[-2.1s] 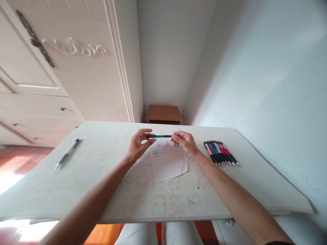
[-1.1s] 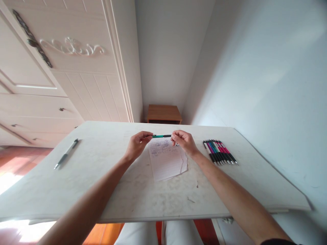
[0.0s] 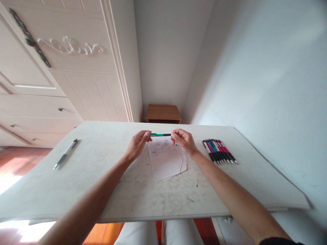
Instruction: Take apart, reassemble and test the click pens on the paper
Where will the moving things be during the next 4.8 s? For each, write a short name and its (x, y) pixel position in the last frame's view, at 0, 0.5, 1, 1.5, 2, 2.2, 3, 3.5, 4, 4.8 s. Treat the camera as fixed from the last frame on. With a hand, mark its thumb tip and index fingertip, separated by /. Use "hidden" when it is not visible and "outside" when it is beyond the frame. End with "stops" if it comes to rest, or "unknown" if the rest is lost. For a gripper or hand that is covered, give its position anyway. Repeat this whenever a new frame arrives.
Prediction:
green click pen with black grip: (159, 135) (160, 136) (161, 134) (161, 136) (161, 136) (160, 136) (155, 130) (155, 135) stops
left hand: (150, 133)/(152, 134) (154, 138)/(152, 131) (154, 138)/(150, 130) (154, 138)/(152, 136) (152, 135)/(152, 141) (152, 137)/(153, 137) (147, 133)/(148, 131) (147, 132)/(148, 134) stops
right hand: (172, 135)/(173, 138) (172, 134)/(173, 138) (174, 133)/(174, 137) (174, 134)/(174, 138) (173, 135)/(174, 138) (173, 135)/(174, 138) (175, 133)/(176, 129) (178, 143)/(177, 144) (176, 141)/(175, 142) (171, 139)/(170, 138)

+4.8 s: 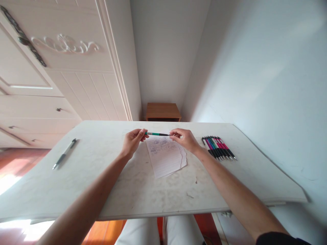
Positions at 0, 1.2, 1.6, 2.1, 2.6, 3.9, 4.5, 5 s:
left hand: (146, 129)/(148, 132) (147, 131)/(148, 136) (150, 135)/(147, 128) (152, 136)/(149, 128) (152, 137)/(150, 132) (148, 132)/(144, 130) (148, 135)/(148, 132) (148, 131)/(148, 130)

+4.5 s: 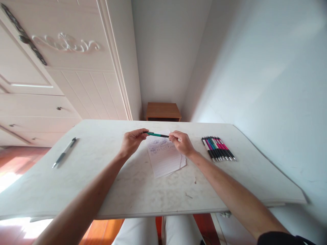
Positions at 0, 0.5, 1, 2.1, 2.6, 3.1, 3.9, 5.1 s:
green click pen with black grip: (157, 135) (157, 135) (160, 144) (169, 136) (171, 145) (173, 145) (176, 142) (177, 140)
left hand: (147, 134)/(148, 131) (148, 131)/(148, 129) (154, 134)/(154, 137) (147, 129)/(148, 135) (149, 131)/(150, 137) (150, 132)/(150, 139) (151, 134)/(151, 140) (152, 136)/(149, 144)
right hand: (170, 136)/(169, 141) (170, 134)/(167, 141) (164, 142)/(161, 136) (168, 136)/(172, 121) (174, 128)/(175, 142) (175, 127)/(175, 140) (181, 126)/(181, 137) (184, 126)/(183, 136)

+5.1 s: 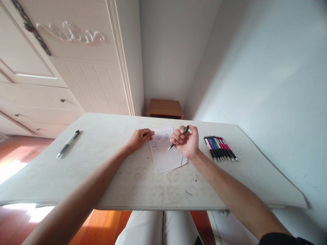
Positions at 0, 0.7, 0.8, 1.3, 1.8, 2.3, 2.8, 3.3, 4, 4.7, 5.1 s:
green click pen with black grip: (180, 137) (186, 134) (186, 135) (174, 138) (171, 142) stops
right hand: (188, 124)/(186, 134) (186, 123)/(181, 124) (187, 122)/(180, 128) (164, 142)/(167, 143) (165, 146)/(165, 148) (164, 148)/(165, 150) (165, 147)/(166, 148) stops

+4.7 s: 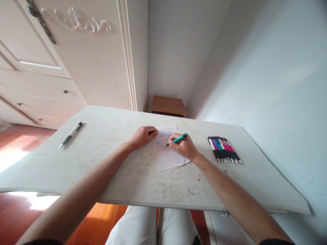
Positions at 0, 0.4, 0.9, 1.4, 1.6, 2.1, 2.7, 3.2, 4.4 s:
green click pen with black grip: (177, 140) (176, 140) (176, 139) (178, 138) (177, 139) (178, 137) (182, 132) (180, 133) (173, 139)
right hand: (170, 142)/(170, 145) (170, 142)/(170, 145) (170, 141)/(170, 144) (171, 141)/(171, 144) (171, 141)/(170, 144) (172, 140)/(173, 144) (174, 132)/(175, 137) (172, 133)/(172, 136) (170, 141)/(172, 120)

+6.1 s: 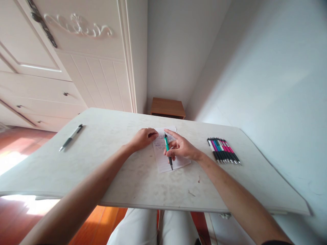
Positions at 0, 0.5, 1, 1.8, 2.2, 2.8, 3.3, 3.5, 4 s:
green click pen with black grip: (168, 150) (169, 147) (177, 140) (237, 148) (235, 150) stops
right hand: (166, 155)/(165, 129) (166, 151)/(163, 137) (175, 142)/(173, 134) (238, 149)/(236, 149) (236, 149)/(233, 150) (236, 150)/(232, 151) stops

